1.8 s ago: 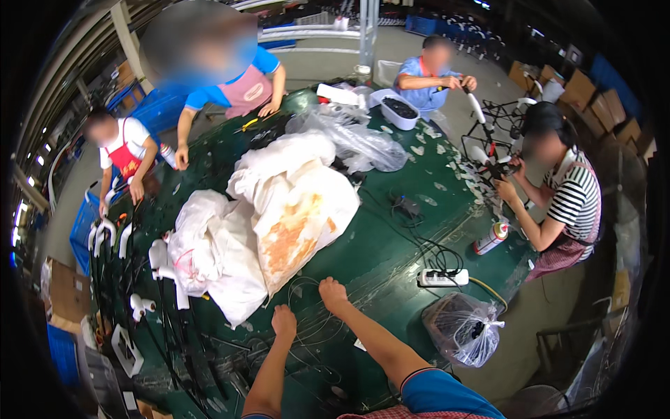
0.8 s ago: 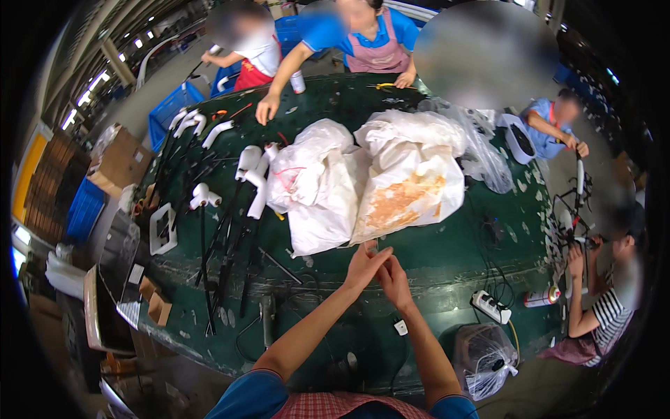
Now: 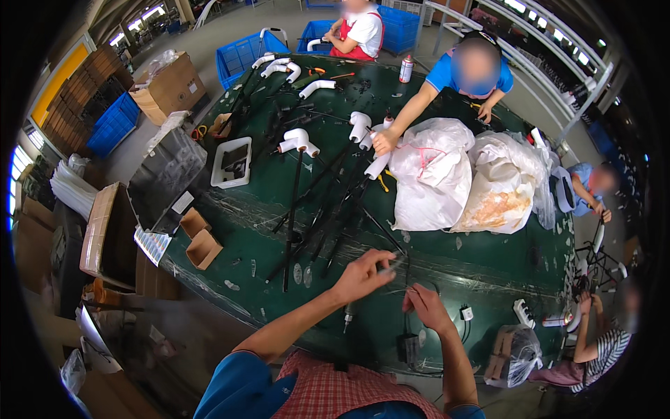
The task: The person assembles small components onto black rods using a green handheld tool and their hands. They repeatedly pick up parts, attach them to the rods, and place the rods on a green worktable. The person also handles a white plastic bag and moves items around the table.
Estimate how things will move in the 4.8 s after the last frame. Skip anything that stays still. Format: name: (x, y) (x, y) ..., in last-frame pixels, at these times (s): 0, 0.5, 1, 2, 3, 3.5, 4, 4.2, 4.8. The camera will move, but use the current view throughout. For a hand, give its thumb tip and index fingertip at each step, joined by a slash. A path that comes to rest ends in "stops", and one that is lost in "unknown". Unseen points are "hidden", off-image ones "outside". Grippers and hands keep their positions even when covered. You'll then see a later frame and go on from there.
coil of thin wire: (400, 270) (341, 276) (262, 249) (212, 182) (235, 173) (232, 163) stops
black rod with white curved handle: (292, 209) (292, 209) (292, 209) (292, 209) (292, 209) (290, 189) (305, 173) (310, 171) (302, 150)
left hand: (388, 274)/(390, 257) (347, 307)/(347, 315) (265, 263)/(264, 277) (228, 186)/(228, 193) (237, 185)/(236, 179) (227, 188)/(232, 170) (226, 186)/(225, 168) (227, 186)/(225, 170) (303, 200)/(308, 201)
right hand: (409, 291)/(409, 297) (356, 276)/(348, 287) (296, 257)/(291, 263) (252, 253)/(257, 248) (253, 249)/(258, 246) (292, 222)/(318, 215) (308, 220)/(319, 219) (317, 221)/(325, 221) (326, 211)/(335, 208)

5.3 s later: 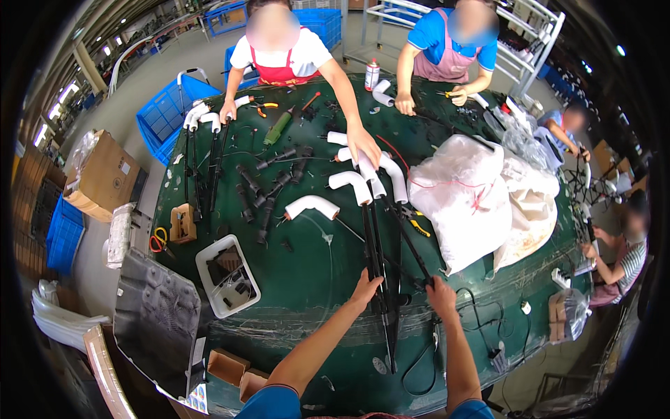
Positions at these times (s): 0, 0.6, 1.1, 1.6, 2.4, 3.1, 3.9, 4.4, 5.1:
black rod with white curved handle: (375, 257) (320, 229) (320, 229) (320, 229) (320, 229) (320, 229) hidden hidden hidden
black rod with white curved handle and clamp: (412, 247) (416, 265) stops
left hand: (380, 278)/(376, 268) outside outside outside outside outside (319, 414)/(328, 416) (304, 416)/(315, 416) outside
right hand: (427, 287)/(434, 276) outside outside outside outside outside outside outside outside

